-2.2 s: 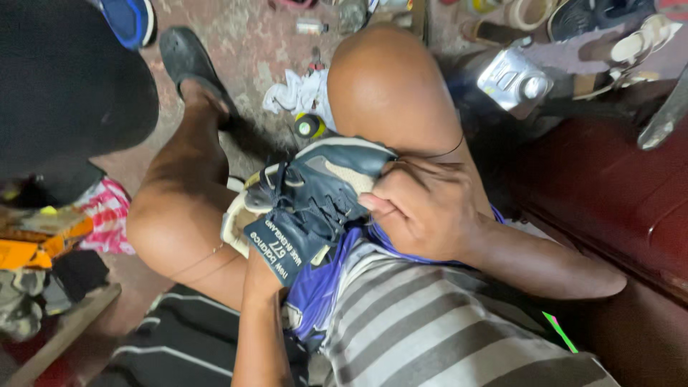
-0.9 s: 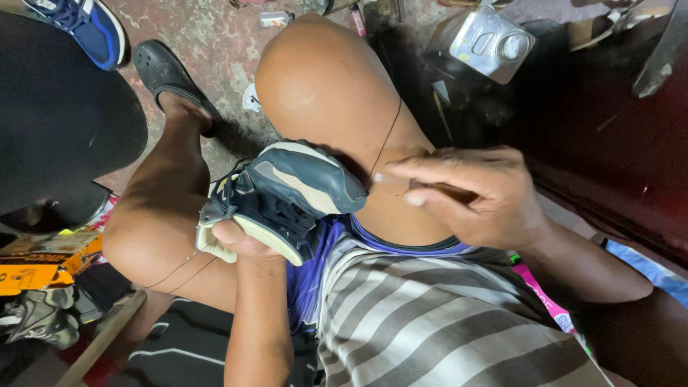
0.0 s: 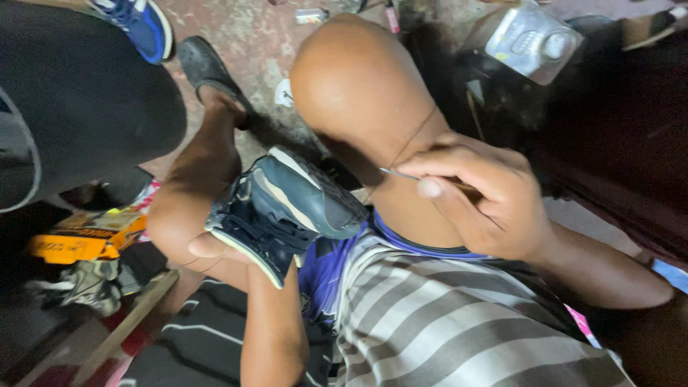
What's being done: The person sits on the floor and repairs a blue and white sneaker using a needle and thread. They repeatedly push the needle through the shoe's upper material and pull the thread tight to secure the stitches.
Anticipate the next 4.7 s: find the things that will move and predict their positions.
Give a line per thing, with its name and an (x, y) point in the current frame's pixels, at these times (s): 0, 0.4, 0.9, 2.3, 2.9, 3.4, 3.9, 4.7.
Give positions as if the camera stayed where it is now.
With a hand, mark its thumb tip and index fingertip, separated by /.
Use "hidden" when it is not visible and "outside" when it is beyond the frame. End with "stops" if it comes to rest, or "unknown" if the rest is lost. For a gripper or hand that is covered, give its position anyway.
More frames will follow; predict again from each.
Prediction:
navy and cream New Balance sneaker: (286, 209) (288, 206) (288, 205) (295, 182) (300, 176) (293, 180) (257, 199) (266, 192)
wooden-handled stitching awl: (441, 184) (374, 224) (385, 223) (368, 161) hidden hidden (431, 172) (431, 172)
black stitching thread: (414, 137) (417, 146) (414, 149) (432, 125) (219, 252) (196, 263) (234, 252) (207, 283)
left hand: (234, 213)/(269, 152) (241, 214)/(275, 156) (241, 215)/(274, 157) (281, 212)/(310, 163) (290, 199)/(317, 163) (253, 225)/(277, 202) (205, 302)/(222, 313) (281, 236)/(279, 230)
right hand: (424, 180)/(407, 166) (400, 223)/(366, 212) (397, 220)/(362, 210) (405, 191)/(372, 159) (384, 177)/(365, 151) (302, 256)/(289, 194) (286, 218)/(254, 191) (295, 221)/(266, 195)

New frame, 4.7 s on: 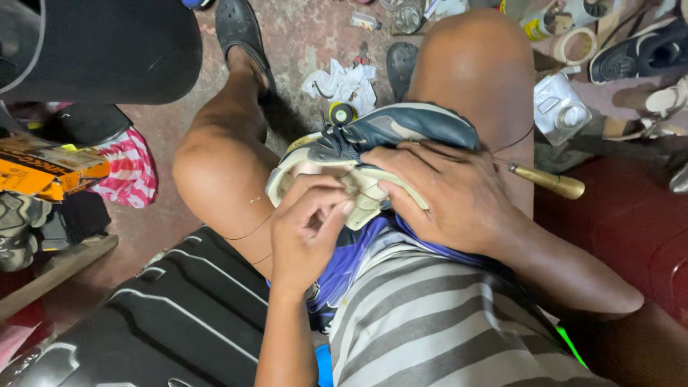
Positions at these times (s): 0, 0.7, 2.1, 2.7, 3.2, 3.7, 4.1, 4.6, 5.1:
navy and cream New Balance sneaker: (368, 151) (356, 159) (353, 157) (358, 158) (353, 161) (353, 158) (357, 154) (349, 160) (352, 151)
wooden-handled stitching awl: (541, 178) (506, 161) (453, 152) (472, 155) (462, 150) (475, 148) (491, 146) (533, 165) (547, 166)
black stitching thread: (249, 232) (247, 222) (242, 218) (245, 210) (246, 214) (249, 210) (488, 134) (478, 142) (525, 125)
left hand: (346, 204)/(345, 198) (352, 183)/(348, 161) (368, 152)/(374, 135) (354, 153)/(362, 139) (346, 160)/(355, 148) (341, 162)/(352, 152) (345, 162)/(357, 152) (261, 169)/(264, 164) (499, 160)/(498, 148)
right hand: (384, 190)/(370, 153) (496, 191)/(507, 135) (485, 155)/(463, 144) (489, 159)/(489, 144) (471, 157)/(491, 140) (468, 155)/(525, 148) (476, 156)/(536, 148) (499, 152)/(558, 155) (498, 177)/(535, 165)

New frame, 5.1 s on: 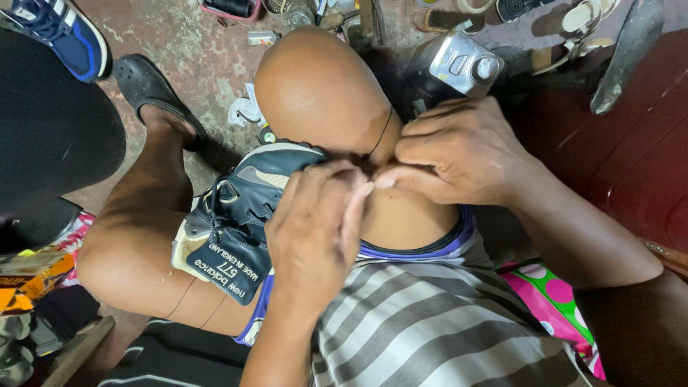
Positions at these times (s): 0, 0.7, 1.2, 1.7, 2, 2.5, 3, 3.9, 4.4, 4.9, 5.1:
navy and cream New Balance sneaker: (245, 213) (232, 216) (246, 206) (243, 207) (244, 207) (233, 210) (253, 207) (263, 204) (248, 209) stops
wooden-handled stitching awl: (437, 152) (459, 146) (499, 153) (488, 142) (488, 135) (387, 185) (483, 127) (488, 101) (435, 113) (427, 135) (424, 145)
black stitching thread: (381, 140) (385, 167) (416, 175) (404, 168) (401, 164) (363, 180) (394, 160) (403, 169) (379, 152) (380, 129) (381, 138)
left hand: (365, 185)/(355, 177) (315, 196)/(297, 160) (352, 193)/(347, 146) (340, 187)/(320, 142) (347, 167)/(339, 159) (313, 180)/(300, 135) (350, 184)/(367, 134) (383, 192)/(359, 116) (382, 201)/(327, 107) (394, 201)/(345, 101) (389, 202)/(333, 99)
right hand: (381, 194)/(413, 168) (433, 160)/(434, 152) (466, 178)/(471, 178) (460, 166)/(467, 163) (459, 152)/(460, 143) (380, 177)/(379, 173) (470, 128)/(471, 122) (460, 102)/(456, 87) (405, 110)/(411, 113) (545, 9)/outside (469, 106)/(459, 77)

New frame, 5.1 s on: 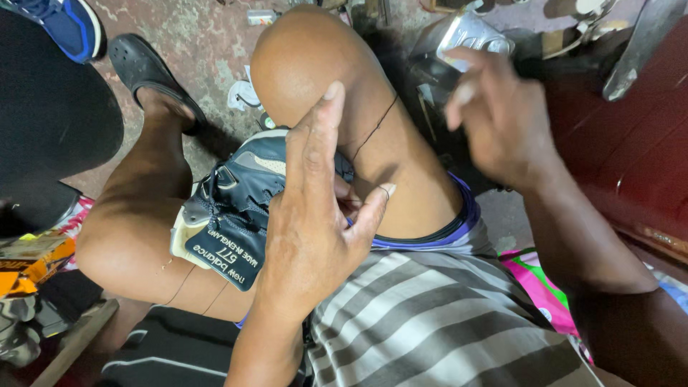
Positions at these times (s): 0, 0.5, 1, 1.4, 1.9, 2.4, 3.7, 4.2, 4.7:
navy and cream New Balance sneaker: (245, 202) (258, 205) (249, 201) (238, 201) (233, 217) (244, 200) (244, 211) (244, 204) (249, 204)
wooden-handled stitching awl: (420, 133) (411, 160) (386, 159) (381, 153) (362, 166) (382, 153) (374, 162) (377, 147) (375, 156)
black stitching thread: (376, 127) (368, 151) (172, 287) (351, 157) (168, 304) (141, 289) (168, 287) (186, 282) (170, 294)
left hand: (384, 192)/(324, 86) (223, 277)/(166, 273) (249, 283)/(236, 300) (156, 295)/(182, 290) (147, 299)/(145, 310) (101, 328)/(102, 344) (159, 296)/(142, 298) (151, 315)/(140, 324) (260, 237)/(250, 216)
right hand: (468, 93)/(457, 63) (403, 170)/(375, 127) (340, 179)/(342, 121) (336, 173)/(332, 121) (323, 187)/(316, 138) (338, 169)/(338, 123) (334, 178)/(327, 130) (340, 164)/(340, 116) (338, 166)/(340, 118)

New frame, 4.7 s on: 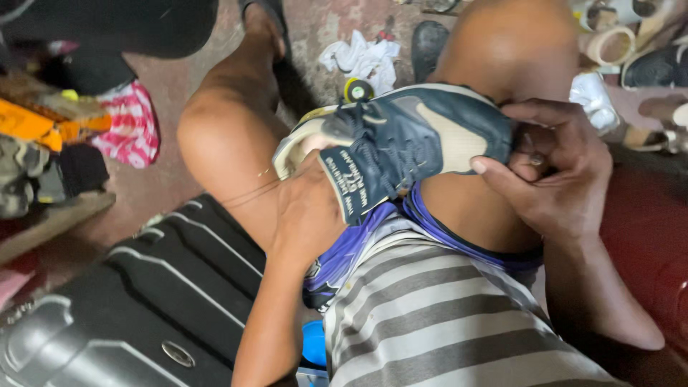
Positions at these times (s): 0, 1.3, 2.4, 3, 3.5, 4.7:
navy and cream New Balance sneaker: (392, 145) (354, 157) (363, 150) (354, 157) (374, 156) (367, 154)
wooden-handled stitching awl: (535, 160) (535, 173) (585, 157) (564, 178) (549, 194) (495, 181)
black stitching thread: (249, 195) (531, 118) (282, 181) (544, 143) (272, 182) (553, 123)
left hand: (360, 184)/(360, 160) (328, 176)/(343, 163) (326, 142)/(365, 124) (295, 129)/(337, 104) (322, 110)/(367, 93) (293, 114)/(368, 93)
right hand: (484, 154)/(521, 109) (484, 169)/(497, 173) (559, 139)/(541, 155) (633, 149)/(604, 148) (537, 194)/(541, 187) (472, 186)/(458, 158)

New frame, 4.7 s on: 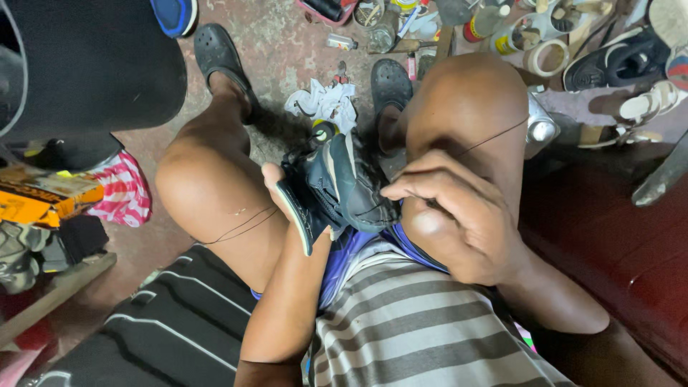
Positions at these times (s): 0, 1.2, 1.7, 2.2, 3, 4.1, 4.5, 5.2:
navy and cream New Balance sneaker: (335, 189) (360, 173) (359, 176) (359, 177) (347, 181) (343, 182) (332, 190) (333, 182)
wooden-handled stitching awl: (430, 204) (482, 154) (480, 163) (483, 158) (508, 159) (502, 186) (492, 155) (489, 134)
black stitching thread: (489, 138) (471, 106) (451, 112) (451, 111) (443, 114) (448, 121) (472, 106) (486, 120)
left hand: (263, 167)/(328, 136) (300, 182)/(353, 154) (301, 182)/(353, 153) (304, 188)/(352, 155) (297, 183)/(340, 150) (281, 188)/(318, 143) (303, 203)/(328, 154) (351, 215)/(348, 156)
right hand: (412, 211)/(396, 189) (427, 190)/(433, 119) (435, 187)/(443, 133) (436, 187)/(445, 138) (477, 162)/(478, 160) (475, 203)/(473, 200) (472, 162)/(448, 128) (482, 149)/(479, 164)

